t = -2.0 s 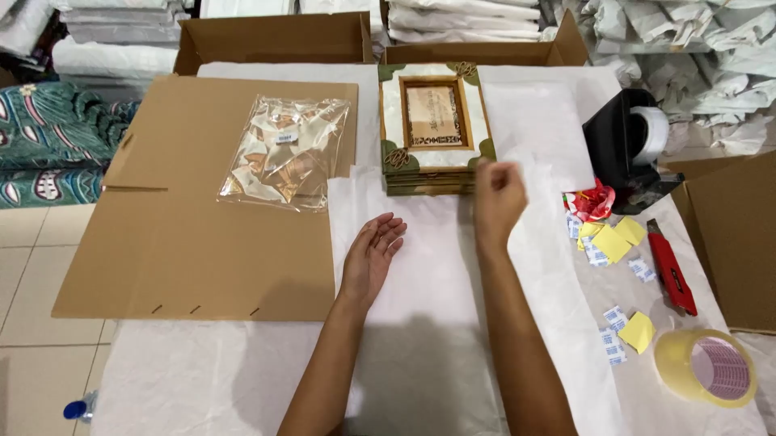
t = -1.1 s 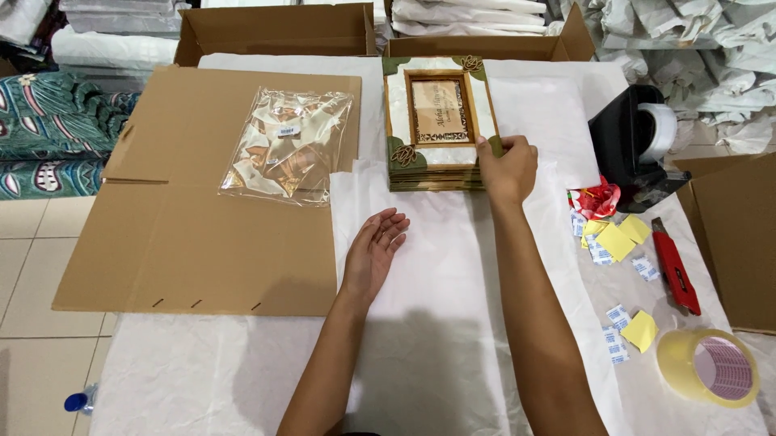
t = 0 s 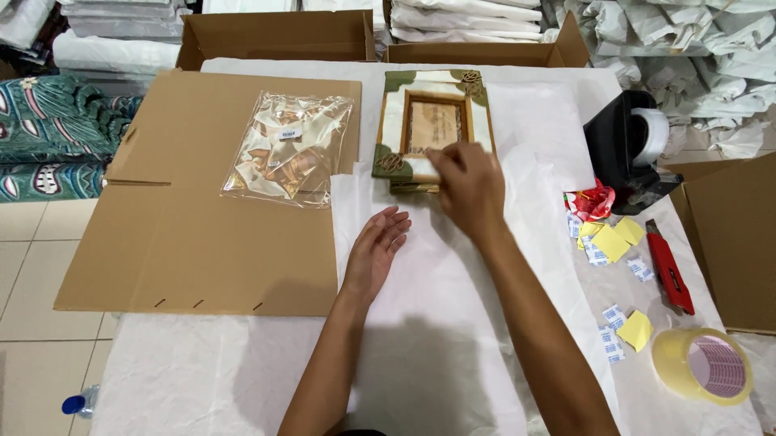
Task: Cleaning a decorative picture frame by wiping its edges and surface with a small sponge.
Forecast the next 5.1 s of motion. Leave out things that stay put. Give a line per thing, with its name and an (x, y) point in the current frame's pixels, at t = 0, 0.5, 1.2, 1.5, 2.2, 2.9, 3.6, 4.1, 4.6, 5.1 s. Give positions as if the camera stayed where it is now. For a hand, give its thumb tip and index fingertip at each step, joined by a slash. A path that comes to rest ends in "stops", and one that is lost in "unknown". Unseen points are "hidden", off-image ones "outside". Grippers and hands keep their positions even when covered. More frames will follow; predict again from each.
white picture frame with green corners: (435, 125) (423, 166) (449, 223) (434, 241) (439, 251) (437, 252) (438, 252) (439, 254) (443, 261) (443, 261)
left hand: (381, 219)/(395, 209) (385, 216)/(391, 201) (379, 232)/(378, 211) (370, 223)/(363, 200) (385, 222)/(387, 213) (381, 223)/(385, 214) (383, 222)/(385, 218) (381, 224)/(385, 217) (384, 224)/(390, 231) (386, 223)/(389, 237)
right hand: (443, 169)/(426, 155) (434, 240)/(441, 227) (555, 211)/(532, 201) (484, 244)/(487, 228) (422, 277)/(453, 201) (425, 254)/(441, 252) (426, 260)/(481, 187) (452, 244)/(517, 176) (503, 230)/(518, 198) (493, 234)/(509, 198)

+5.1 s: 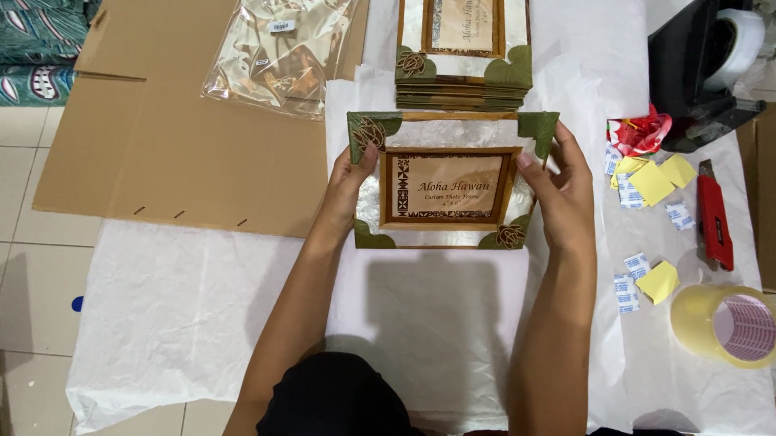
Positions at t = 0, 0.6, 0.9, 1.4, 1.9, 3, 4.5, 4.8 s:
white picture frame with green corners: (447, 188) (448, 191) (444, 191) (444, 190) (446, 191) (445, 192) (448, 193) (439, 201)
red floral wiping cloth: (639, 131) (639, 131) (639, 132) (693, 148) (544, 203) (546, 206) (537, 213) (516, 229)
left hand: (380, 133)/(385, 153) (384, 135)/(388, 151) (376, 146)/(384, 131) (374, 145)/(382, 127) (381, 138)/(385, 151) (380, 136)/(387, 150) (360, 126)/(383, 119) (326, 161)/(361, 163)
right hand: (512, 160)/(539, 117) (559, 145)/(564, 124) (623, 149)/(644, 137) (688, 157)/(699, 155) (557, 135)/(525, 145) (552, 146)/(546, 131) (551, 135)/(532, 121) (542, 163)/(519, 163)

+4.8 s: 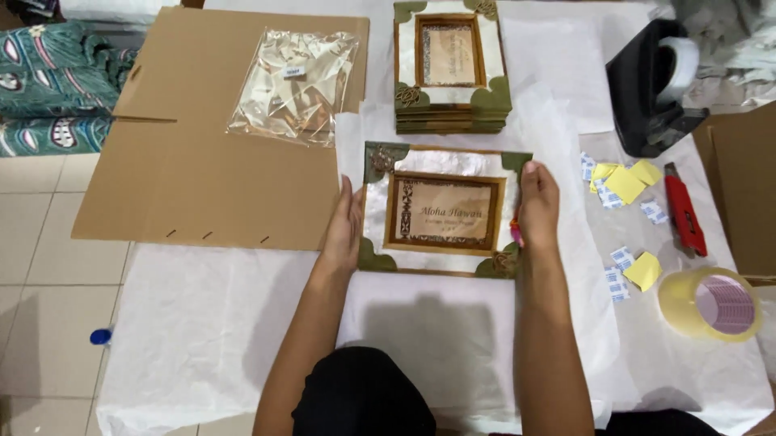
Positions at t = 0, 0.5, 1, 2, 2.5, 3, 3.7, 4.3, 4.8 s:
left hand: (341, 183)/(370, 185) (351, 170)/(356, 172) (353, 180)/(364, 176) (361, 175)/(368, 167) (356, 181)/(358, 173) (358, 178)/(363, 170) (358, 182)/(363, 172) (374, 174)/(371, 164) (370, 182)/(373, 167)
right hand: (532, 172)/(511, 173) (523, 165)/(509, 156) (528, 178)/(519, 158) (530, 176)/(516, 173) (531, 173)/(518, 178) (543, 172)/(511, 172) (540, 171)/(525, 178) (535, 172)/(523, 182) (533, 171)/(521, 184)

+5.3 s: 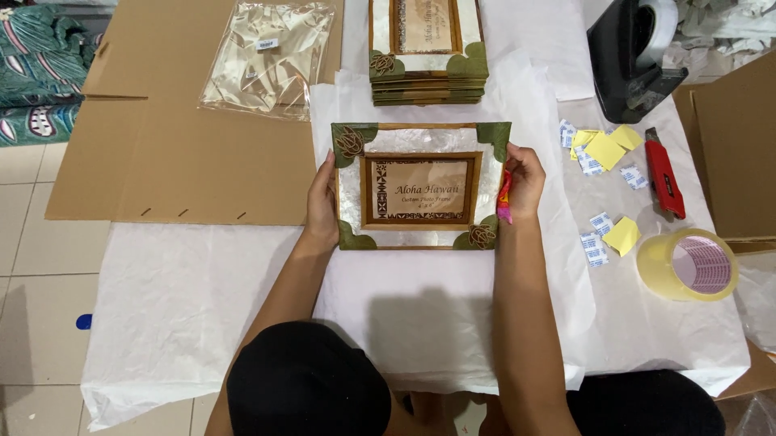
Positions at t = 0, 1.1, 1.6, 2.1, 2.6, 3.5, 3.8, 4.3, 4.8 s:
red floral wiping cloth: (504, 194) (528, 161) (498, 133) (516, 133) (491, 135) (498, 128) (484, 133) (545, 141) (500, 152)
right hand: (520, 144)/(512, 157) (544, 149)/(552, 118) (492, 142)/(488, 127) (516, 143)/(515, 122) (488, 144)/(472, 129) (480, 149)/(479, 115) (466, 153)/(454, 128) (533, 153)/(567, 120) (500, 160)/(490, 156)

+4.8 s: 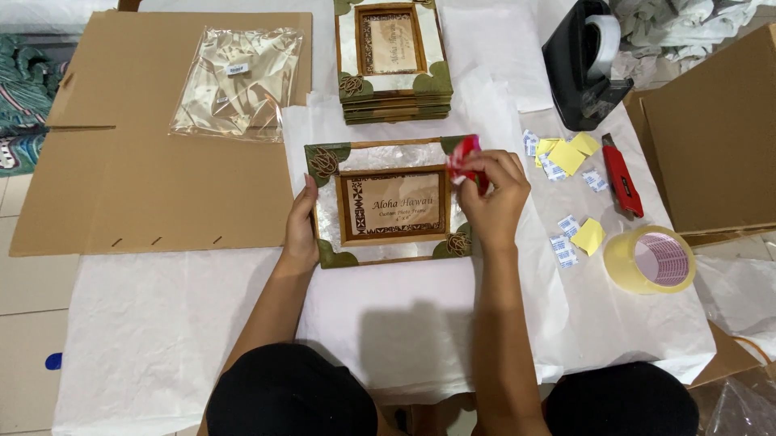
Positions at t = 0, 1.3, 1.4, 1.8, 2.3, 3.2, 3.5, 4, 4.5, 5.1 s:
red floral wiping cloth: (467, 163) (477, 208) (480, 216) (475, 179) (486, 196) (462, 198) (460, 207) (463, 180) (464, 189) (476, 195)
right hand: (468, 170)/(458, 168) (474, 198)/(470, 182) (475, 207)/(472, 189) (463, 179)/(467, 158) (489, 182)/(486, 167) (472, 203)/(465, 175) (475, 204)/(463, 184) (451, 172)/(460, 171) (459, 191)/(464, 179) (474, 200)/(467, 185)

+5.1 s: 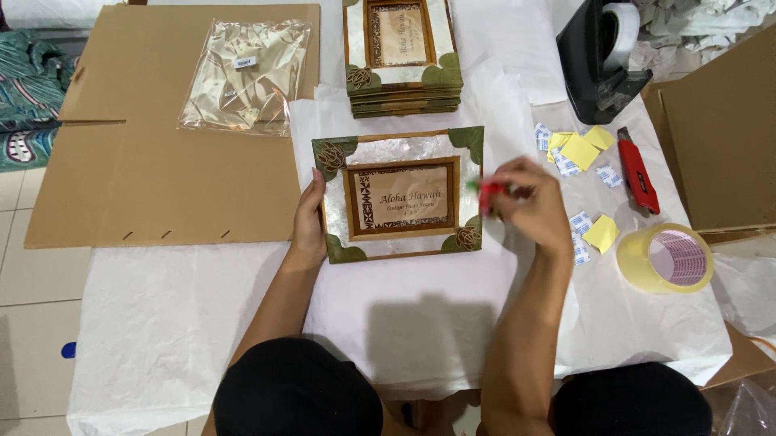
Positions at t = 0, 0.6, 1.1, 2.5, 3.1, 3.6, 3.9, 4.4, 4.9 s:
red floral wiping cloth: (487, 194) (472, 183) (473, 201) (470, 207) (474, 175) (469, 198) (468, 209) (481, 176) (470, 188)
right hand: (485, 198)/(478, 183) (473, 187)/(469, 173) (481, 204)/(472, 193) (481, 214)/(468, 204) (476, 180)/(475, 160) (478, 206)/(468, 189) (479, 214)/(468, 201) (483, 182)/(478, 164) (476, 193)/(469, 179)

